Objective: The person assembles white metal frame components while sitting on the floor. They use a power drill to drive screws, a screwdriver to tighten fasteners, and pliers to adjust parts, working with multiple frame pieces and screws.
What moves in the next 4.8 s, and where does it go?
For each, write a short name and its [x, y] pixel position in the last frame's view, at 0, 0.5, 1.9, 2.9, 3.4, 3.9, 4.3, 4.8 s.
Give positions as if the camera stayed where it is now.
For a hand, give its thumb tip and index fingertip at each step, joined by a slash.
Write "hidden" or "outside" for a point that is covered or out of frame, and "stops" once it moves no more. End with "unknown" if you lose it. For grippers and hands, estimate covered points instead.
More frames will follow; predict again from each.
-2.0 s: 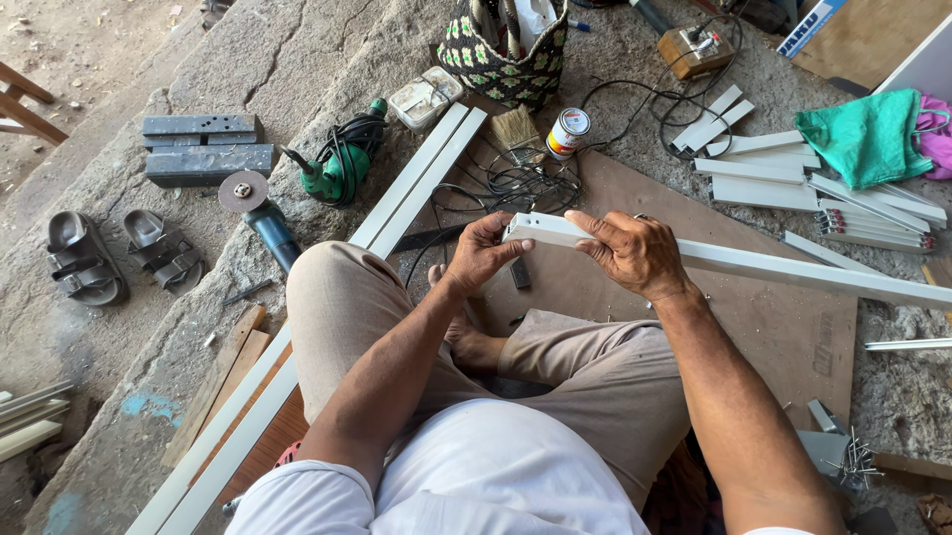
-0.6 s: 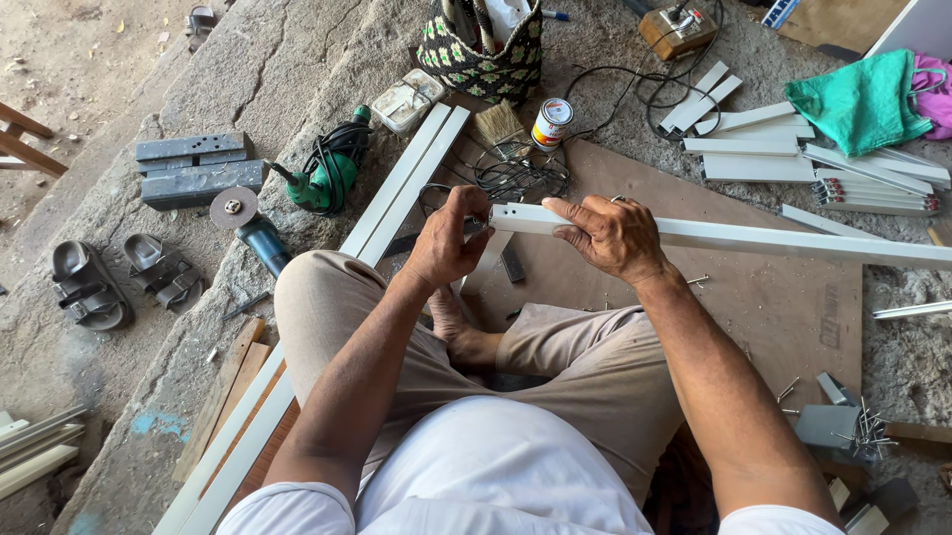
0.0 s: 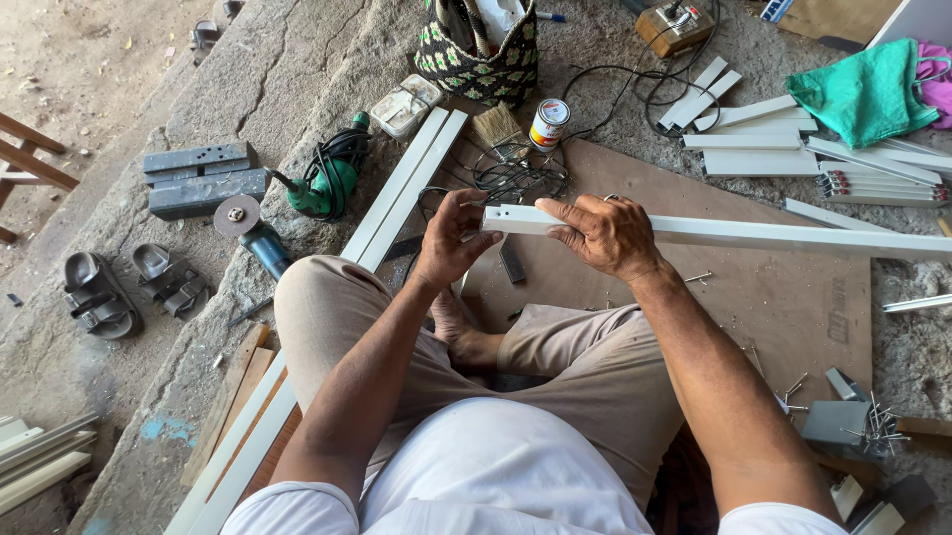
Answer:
long white metal frame piece: [729, 233] [733, 233] [684, 217] [754, 196] [735, 207] [702, 200] [638, 183] [608, 181]
short white metal frame piece: [467, 275] [465, 279] [482, 251] [512, 254] stops
brown rag: hidden hidden hidden hidden [699, 466] [699, 466] [750, 502] [762, 511]
left hand: [502, 233]/[485, 192] [504, 233]/[487, 192] [490, 222]/[469, 202] [662, 207]/[660, 180] [671, 206]/[645, 175] [645, 196]/[623, 169] [589, 186]/[596, 174] [595, 185]/[590, 169]
right hand: [547, 237]/[540, 202] [546, 238]/[540, 201] [570, 263]/[564, 236] [675, 365]/[691, 359] [607, 409]/[623, 406] [606, 413]/[624, 404] [654, 425]/[668, 418] [697, 468]/[703, 444]

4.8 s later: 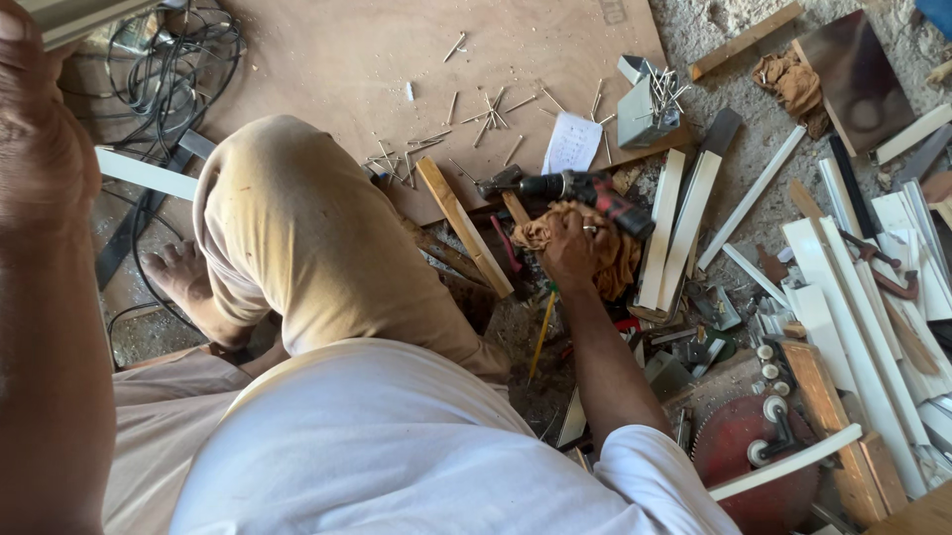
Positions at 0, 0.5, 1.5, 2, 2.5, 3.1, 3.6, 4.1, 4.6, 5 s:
long white metal frame piece: [82, 15] outside outside outside outside outside outside outside outside outside
red-handled pliers: hidden hidden [417, 200] [285, 150] [256, 131] [271, 148] [267, 155] [267, 168] [299, 150] [302, 131]
brown rag: [592, 245] [542, 248] stops
left hand: [30, 41]/[55, 12] outside outside outside outside outside outside outside outside [284, 4]/outside
right hand: [549, 236]/[545, 211] [514, 283]/[521, 286] [424, 205]/[410, 186] [331, 202]/[287, 182] [299, 161]/[280, 166] [306, 183]/[290, 185] [305, 185]/[286, 188] [298, 199]/[282, 200] [340, 182]/[322, 185] [326, 151]/[327, 155]

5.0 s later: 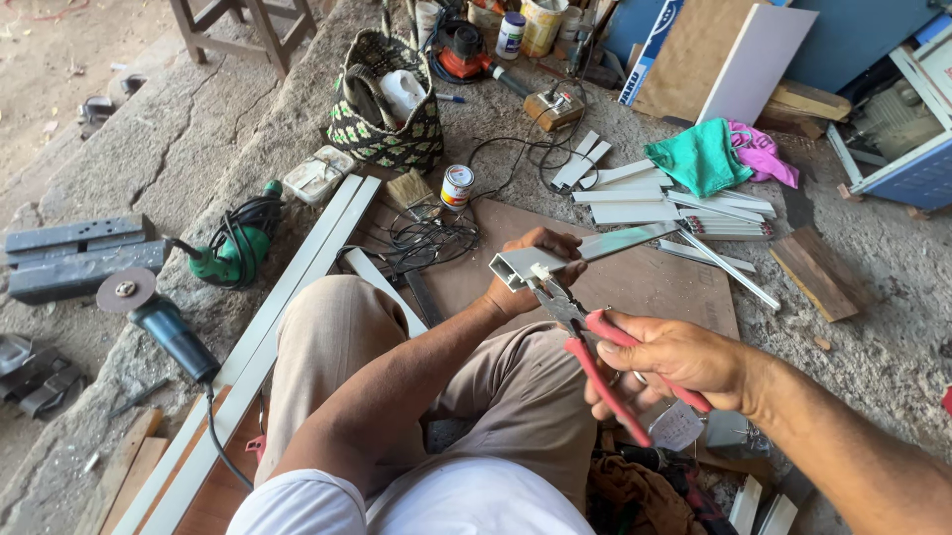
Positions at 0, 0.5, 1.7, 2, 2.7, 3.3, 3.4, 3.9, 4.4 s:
long white metal frame piece: [599, 245] [598, 251] [586, 249] [582, 248] [582, 248] [582, 250] [582, 251] [579, 248] [575, 242]
red-handled pliers: [582, 328] [583, 342] [550, 343] [547, 337] [549, 349] [562, 327] [565, 329] [556, 335] hidden
left hand: [583, 266]/[562, 252] [576, 285]/[561, 268] [564, 277]/[550, 262] [562, 272]/[547, 260] [562, 271]/[546, 259] [561, 278]/[545, 263] [560, 279]/[545, 263] [558, 278]/[545, 259] [533, 250]/[516, 241]
right hand: [603, 347]/[575, 345] [601, 356]/[585, 370] [567, 365]/[541, 359] [558, 355]/[532, 350] [566, 366]/[537, 357] [577, 339]/[561, 350] [577, 337]/[564, 352] [575, 353]/[557, 356] [585, 447]/[598, 444]

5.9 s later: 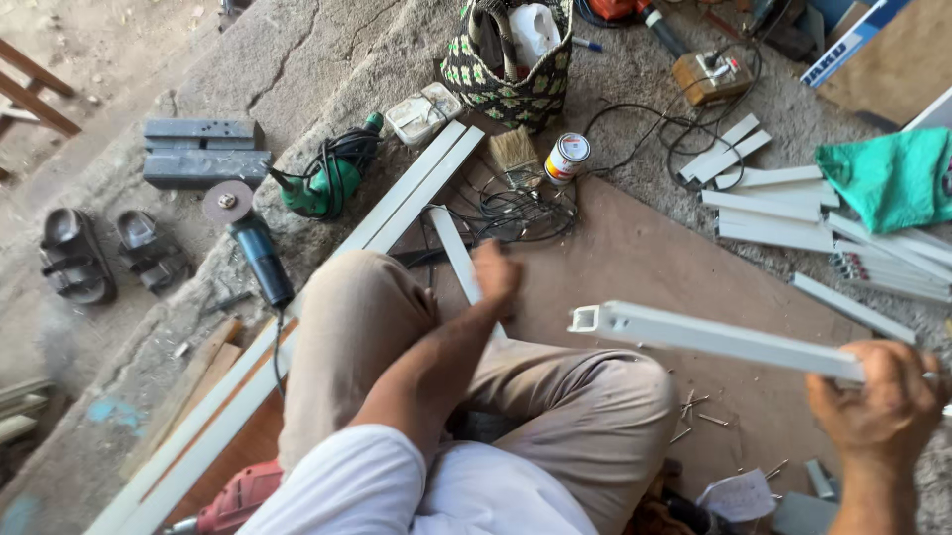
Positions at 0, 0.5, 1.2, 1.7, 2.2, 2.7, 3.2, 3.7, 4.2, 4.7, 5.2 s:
long white metal frame piece: [796, 354] [804, 395] [773, 328] [773, 315] [774, 296] [778, 299] [743, 297] [730, 302] [782, 321] [725, 312] [783, 330]
short white metal frame piece: [463, 267] [465, 269] [452, 290] [424, 270] [481, 276] [511, 288] [491, 295] [478, 297] [485, 303] [492, 308] [488, 297]
left hand: [513, 255]/[502, 230] [484, 271]/[448, 261] [475, 273]/[461, 266] [467, 258]/[459, 253] [513, 239]/[512, 230] [532, 286]/[530, 272] [522, 291]/[529, 272] [512, 285]/[518, 260] [481, 279]/[504, 248] [473, 279]/[488, 250] [464, 287]/[483, 257]
right hand: [834, 362]/[853, 374] [844, 389]/[866, 398] [799, 343]/[820, 341] [800, 332]/[826, 331] [792, 314]/[821, 305] [743, 304]/[777, 288] [714, 303]/[729, 287] [700, 305]/[711, 287] [693, 311]/[701, 288] [783, 381]/[797, 387] [643, 368]/[656, 379]

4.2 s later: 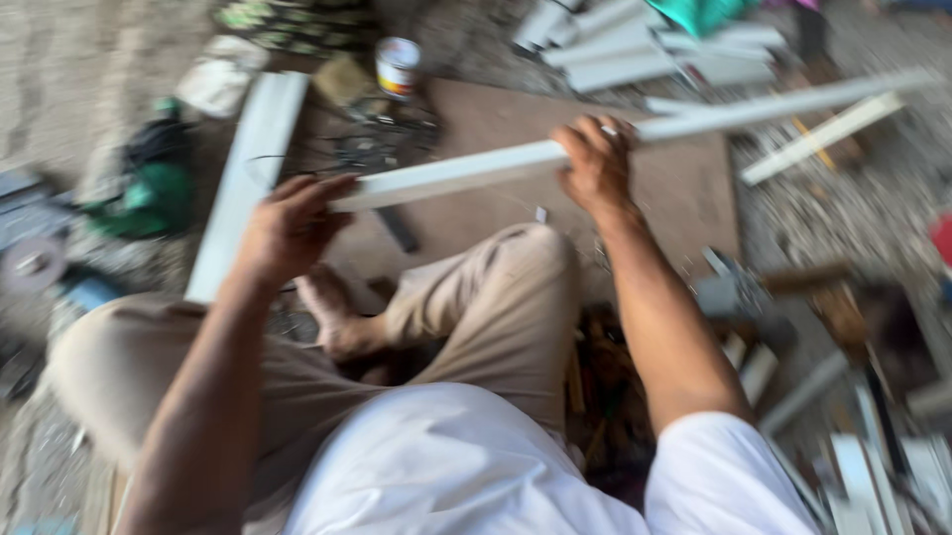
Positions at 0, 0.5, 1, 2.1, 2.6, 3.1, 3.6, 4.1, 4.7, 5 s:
long white metal frame piece: [625, 137] [578, 151] [630, 146] [606, 146] [614, 150] [612, 149] [613, 149] [610, 151] stops
short white metal frame piece: [356, 239] [358, 243] [350, 236] [352, 244] [350, 253] stops
silver screw: hidden hidden hidden [509, 212] [389, 152] [376, 171] [382, 170] [380, 173] stops
left hand: [345, 220]/[349, 178] [336, 223]/[333, 186] [329, 235]/[331, 196] [363, 217]/[367, 174] [372, 213]/[374, 169] [379, 210]/[377, 164] stops
right hand: [561, 166]/[557, 141] [656, 194]/[667, 194] [553, 241]/[569, 246] [501, 215]/[500, 209] [389, 154]/[397, 130] [377, 167]/[374, 153] [384, 164]/[384, 153] [382, 165]/[381, 154] [387, 168]/[378, 156] [402, 208]/[368, 159]

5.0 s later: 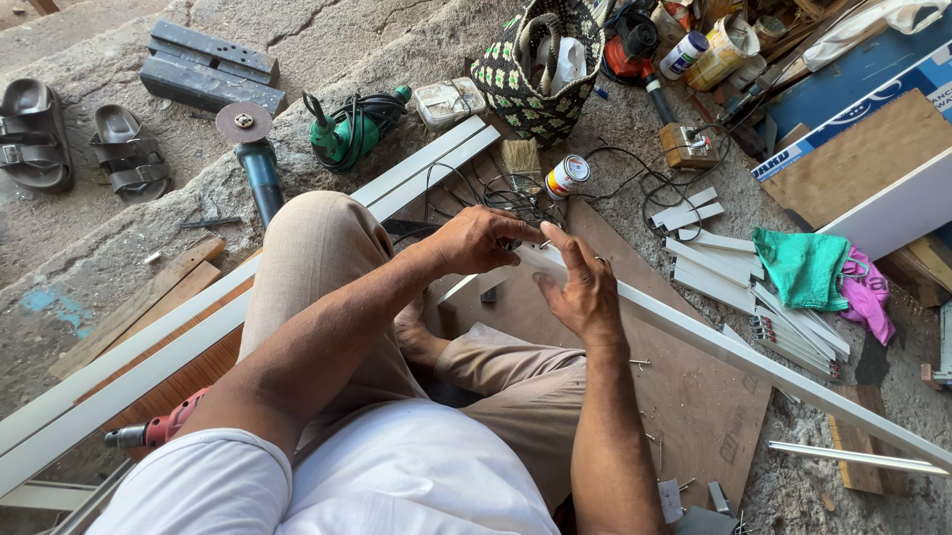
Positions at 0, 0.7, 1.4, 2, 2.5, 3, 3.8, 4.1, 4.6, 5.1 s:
long white metal frame piece: [721, 345] [723, 352] [726, 357] [722, 354] [719, 345] [715, 346] [733, 355] [734, 353] [609, 301] [701, 342]
short white metal frame piece: [470, 282] [478, 277] [481, 276] [474, 280] [463, 286] [462, 287] [471, 288] [468, 283] [464, 275] [494, 280]
silver screw: [541, 245] hidden hidden hidden [525, 246] [530, 250] [531, 255] [506, 243] [471, 227] hidden
black and red cordless drill: outside outside outside outside outside outside outside outside outside [623, 527]
left hand: [517, 264]/[545, 238] [524, 275]/[528, 250] [524, 280]/[526, 254] [524, 277]/[524, 262] [530, 270]/[539, 258] [528, 272]/[537, 261] [505, 273]/[525, 244] [490, 265]/[500, 241] [451, 250]/[467, 228] [484, 263]/[502, 236]
right hand: [535, 273]/[546, 227] [551, 271]/[563, 225] [552, 273]/[554, 236] [543, 270]/[546, 236] [537, 268]/[540, 238] [535, 270]/[538, 241] [535, 266]/[547, 234] [520, 247]/[521, 241] [568, 383]/[588, 371] outside

